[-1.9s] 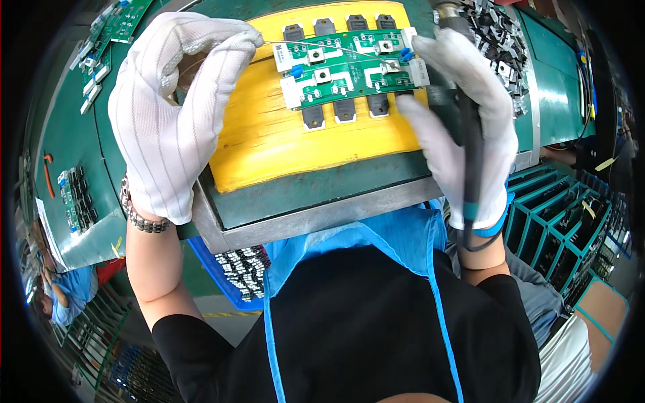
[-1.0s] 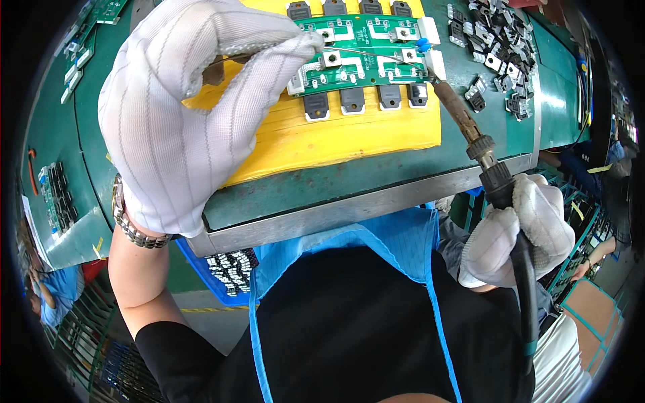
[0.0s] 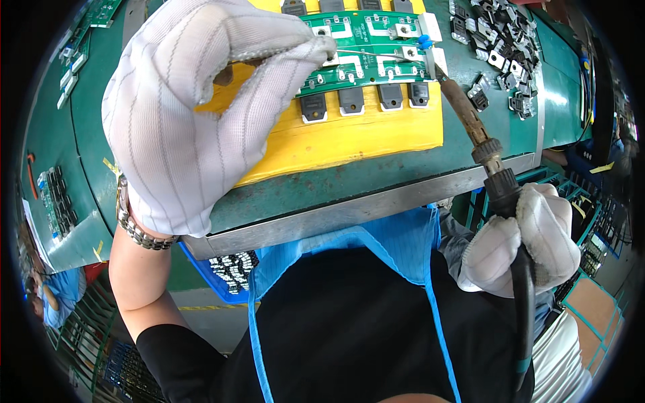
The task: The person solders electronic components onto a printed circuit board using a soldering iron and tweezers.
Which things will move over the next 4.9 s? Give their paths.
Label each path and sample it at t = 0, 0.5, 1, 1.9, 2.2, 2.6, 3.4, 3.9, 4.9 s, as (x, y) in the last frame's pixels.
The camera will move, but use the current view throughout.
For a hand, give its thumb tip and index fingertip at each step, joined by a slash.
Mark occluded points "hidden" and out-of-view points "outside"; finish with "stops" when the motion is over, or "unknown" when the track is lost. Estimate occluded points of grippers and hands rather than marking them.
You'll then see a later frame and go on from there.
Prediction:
soldering iron with black handle: (501, 185) (487, 176) (497, 182) (502, 170) (512, 175) (501, 164) (517, 170) (502, 166) (495, 151)
thin silver solder wire: (343, 51) (352, 57) (362, 51) (361, 66) (346, 60) (351, 65) (384, 170) hidden hidden
left hand: (268, 62)/(281, 39) (292, 64)/(304, 46) (294, 61)/(303, 40) (287, 65)/(299, 45) (289, 64)/(306, 43) (280, 68)/(295, 49) (346, 153)/(381, 135) (322, 155)/(339, 129) (346, 170)/(374, 139)
right hand: (495, 221)/(524, 188) (496, 223)/(518, 191) (503, 222)/(523, 192) (496, 195)/(522, 172) (513, 200)/(531, 176) (501, 182)/(513, 167) (531, 194)/(533, 170) (506, 180)/(522, 163) (508, 162)/(509, 147)

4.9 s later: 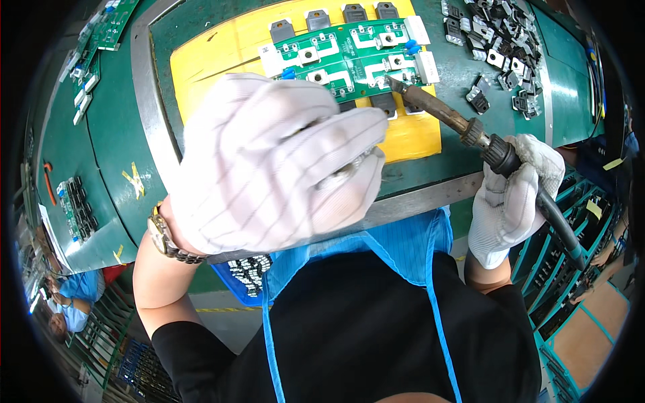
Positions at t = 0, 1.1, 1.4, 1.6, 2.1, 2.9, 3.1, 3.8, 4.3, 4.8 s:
soldering iron with black handle: (499, 154) (529, 170) (502, 157) (497, 157) (496, 157) (491, 157) (492, 156) (487, 158) (480, 156) (479, 155)
thin silver solder wire: hidden hidden (336, 82) (339, 86) (350, 87) (360, 88) (352, 68) (315, 90) (328, 97) (199, 79)
left hand: (345, 180)/(365, 151) (332, 175)/(350, 157) (273, 87)/(283, 69) (275, 92)/(293, 68) (289, 93)/(307, 77) (298, 103)/(314, 84) (285, 97)/(297, 71) (256, 96)/(269, 80) (281, 104)/(289, 88) (319, 168)/(339, 144)
right hand: (511, 165)/(513, 149) (533, 183)/(537, 162) (513, 177)/(513, 155) (507, 172)/(507, 152) (504, 171)/(506, 155) (501, 175)/(503, 150) (502, 175)/(507, 151) (499, 178)/(507, 148) (488, 175)/(492, 148) (490, 176)/(495, 150)

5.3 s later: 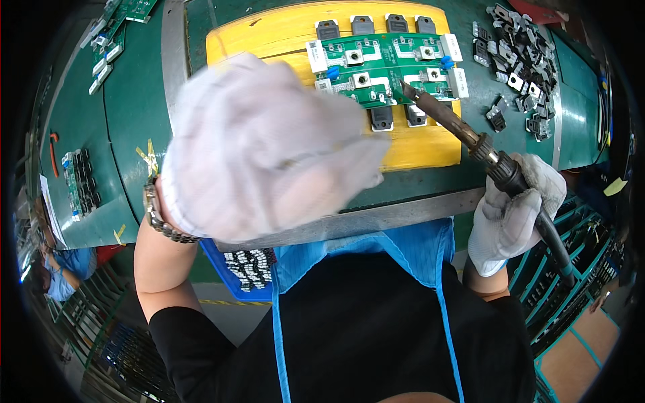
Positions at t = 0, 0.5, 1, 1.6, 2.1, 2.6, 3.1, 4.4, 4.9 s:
soldering iron with black handle: (505, 172) (489, 173) (491, 173) (484, 173) (483, 172) (501, 165) (475, 163) (469, 161) (481, 167)
thin silver solder wire: (304, 75) (361, 95) (375, 102) (359, 100) (367, 101) (247, 118) (319, 131) (325, 128) (333, 132)
left hand: (332, 161)/(349, 141) (296, 99)/(331, 75) (312, 103)/(348, 84) (296, 101)/(323, 81) (301, 103)/(336, 82) (213, 143)/(218, 110) (298, 152)/(297, 136) (289, 153)/(308, 132) (307, 151)/(315, 131)
right hand: (515, 198)/(514, 167) (496, 201)/(509, 168) (494, 200)/(507, 167) (486, 203)/(505, 160) (483, 202)/(505, 159) (517, 197)/(517, 162) (480, 185)/(495, 155) (473, 186)/(493, 150) (491, 203)/(504, 159)

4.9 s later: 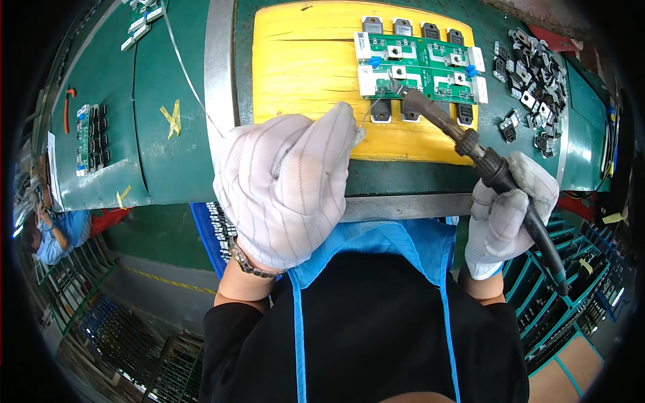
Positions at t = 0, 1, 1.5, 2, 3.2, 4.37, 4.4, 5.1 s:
soldering iron with black handle: (492, 168) (469, 163) (534, 145) (499, 120) (503, 115) (488, 80) (485, 78) (463, 76)
thin silver solder wire: (366, 116) (221, 119) (164, 88) (164, 88) (164, 88) (164, 88) (164, 88) (228, 146)
yellow taped pad: (367, 86) (367, 86) (376, 82) (356, 90) (367, 92) (383, 89) (383, 89) (388, 87)
green circuit board with eight transistors: (423, 68) (423, 68) (415, 66) (412, 62) (318, 50) (354, 89) stops
left hand: (335, 133)/(352, 110) (331, 129)/(347, 90) (312, 35)/outside (262, 22)/(265, 16) (208, 112)/(234, 85) (312, 152)/(270, 99) (316, 150)/(274, 95) (265, 187)/(283, 148)
right hand: (499, 200)/(512, 165) (477, 197)/(481, 156) (454, 177)/(499, 163) (466, 152)/(473, 126) (470, 146)/(479, 126) (422, 141)/(463, 102) (416, 141)/(453, 101) (392, 137)/(422, 91)

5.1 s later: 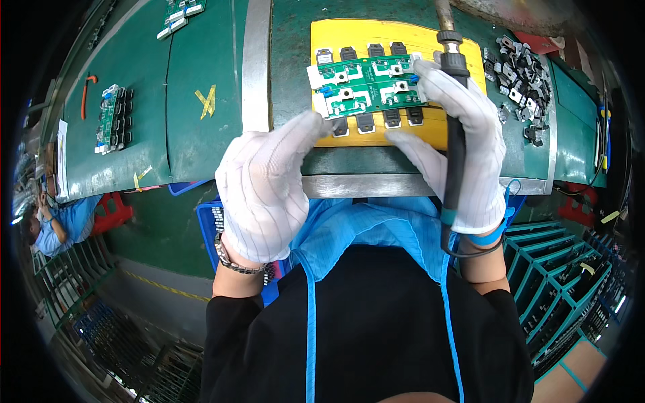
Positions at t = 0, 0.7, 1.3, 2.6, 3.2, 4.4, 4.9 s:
soldering iron with black handle: (455, 71) (496, 127) (450, 152) (447, 156) stops
thin silver solder wire: (262, 123) (318, 181) (313, 157) (322, 149) (328, 139) (325, 133) (331, 128)
left hand: (292, 160)/(315, 119) (297, 187)/(289, 180) (290, 183)/(288, 165) (305, 174)/(306, 155) (311, 164)/(315, 147) (310, 148)/(310, 140) (318, 146)/(318, 136)
right hand: (400, 126)/(423, 80) (436, 169)/(461, 171) (475, 162)/(476, 130) (453, 174)/(463, 143) (447, 173)/(460, 146) (449, 168)/(465, 145) (450, 169)/(463, 145)

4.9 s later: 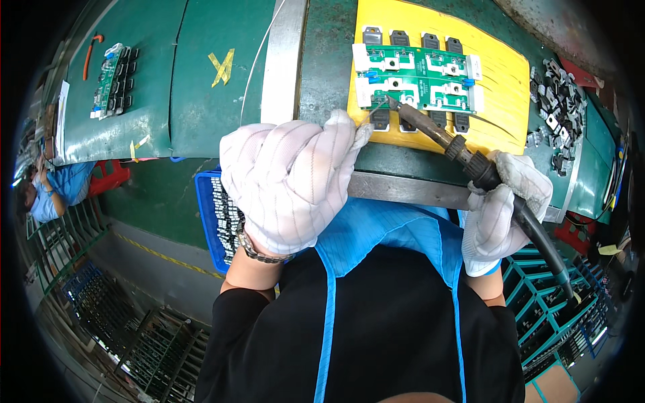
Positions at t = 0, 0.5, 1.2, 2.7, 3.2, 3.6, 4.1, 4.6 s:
soldering iron with black handle: (481, 170) (494, 178) (489, 178) (488, 174) (492, 178) (492, 180) (489, 180) (499, 183)
thin silver solder wire: (367, 118) (376, 122) (387, 120) (326, 128) (374, 124) (374, 123) (372, 121) (372, 117)
left hand: (347, 134)/(353, 125) (345, 132)/(356, 120) (365, 133)/(370, 117) (300, 126)/(296, 102) (347, 137)/(357, 109) (342, 134)/(355, 108) (339, 128)/(357, 106) (340, 126)/(366, 96)
right hand: (484, 186)/(501, 163) (505, 199)/(516, 176) (493, 193)/(505, 172) (494, 190)/(508, 166) (494, 193)/(509, 172) (493, 195)/(504, 175) (487, 195)/(493, 178) (503, 205)/(515, 184)

